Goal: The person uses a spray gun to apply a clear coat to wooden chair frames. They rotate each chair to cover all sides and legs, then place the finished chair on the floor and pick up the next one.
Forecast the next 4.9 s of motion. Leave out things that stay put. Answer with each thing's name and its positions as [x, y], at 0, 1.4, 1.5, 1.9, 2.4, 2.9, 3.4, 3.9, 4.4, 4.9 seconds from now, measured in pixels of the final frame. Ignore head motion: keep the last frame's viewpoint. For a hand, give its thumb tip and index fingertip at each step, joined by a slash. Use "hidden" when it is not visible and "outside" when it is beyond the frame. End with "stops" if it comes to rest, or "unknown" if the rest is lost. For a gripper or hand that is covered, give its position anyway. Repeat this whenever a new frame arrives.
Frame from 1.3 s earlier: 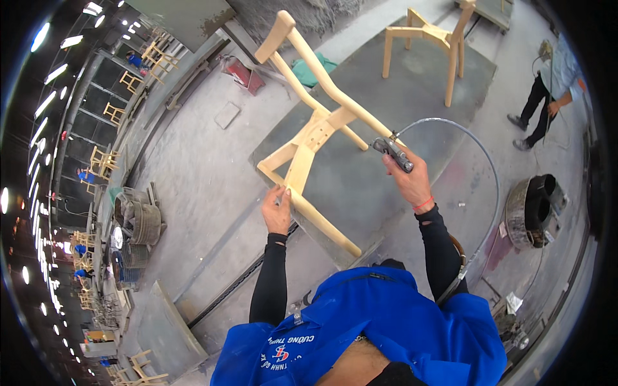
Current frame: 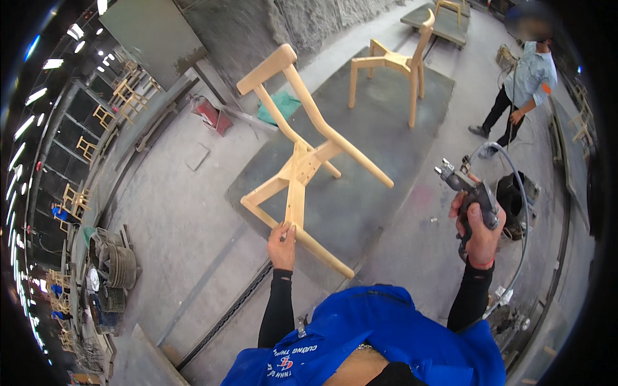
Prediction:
light wooden chair frame: [304, 164] [369, 151] [369, 141] [378, 122] [378, 122] [378, 122] [378, 122] [377, 114] [371, 112] [371, 112]
metal spray gun with hose: [470, 191] [477, 243] [482, 241] [501, 217] [443, 216] [496, 217] [519, 211] [504, 201] [499, 195] [479, 143]
left hand: [292, 229]/[287, 225] [314, 228]/[312, 218] [298, 207]/[294, 199] [314, 218]/[309, 214] [319, 275]/[315, 274] [320, 204]/[316, 205] [328, 113]/[327, 115] [339, 120]/[330, 103] [198, 150]/[212, 140] [296, 223]/[292, 224]
right hand: [473, 204]/[468, 176] [473, 245]/[469, 239] [480, 243]/[476, 236] [505, 226]/[497, 208] [440, 217]/[437, 218] [500, 223]/[490, 212] [523, 227]/[516, 202] [510, 212]/[500, 194] [503, 216]/[496, 186] [484, 148]/[473, 141]

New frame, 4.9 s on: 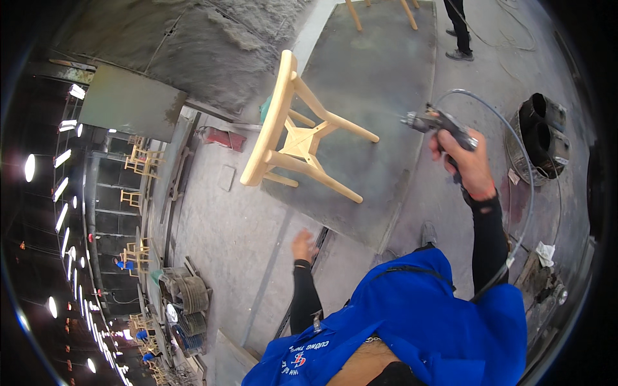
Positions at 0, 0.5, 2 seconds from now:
metal spray gun with hose: [439, 124] [428, 132] [450, 151]
left hand: [306, 232]/[306, 230] [352, 299]/[349, 301] [354, 275]/[355, 276]
right hand: [443, 133]/[433, 122] [421, 131]/[423, 137] [452, 153]/[443, 149]

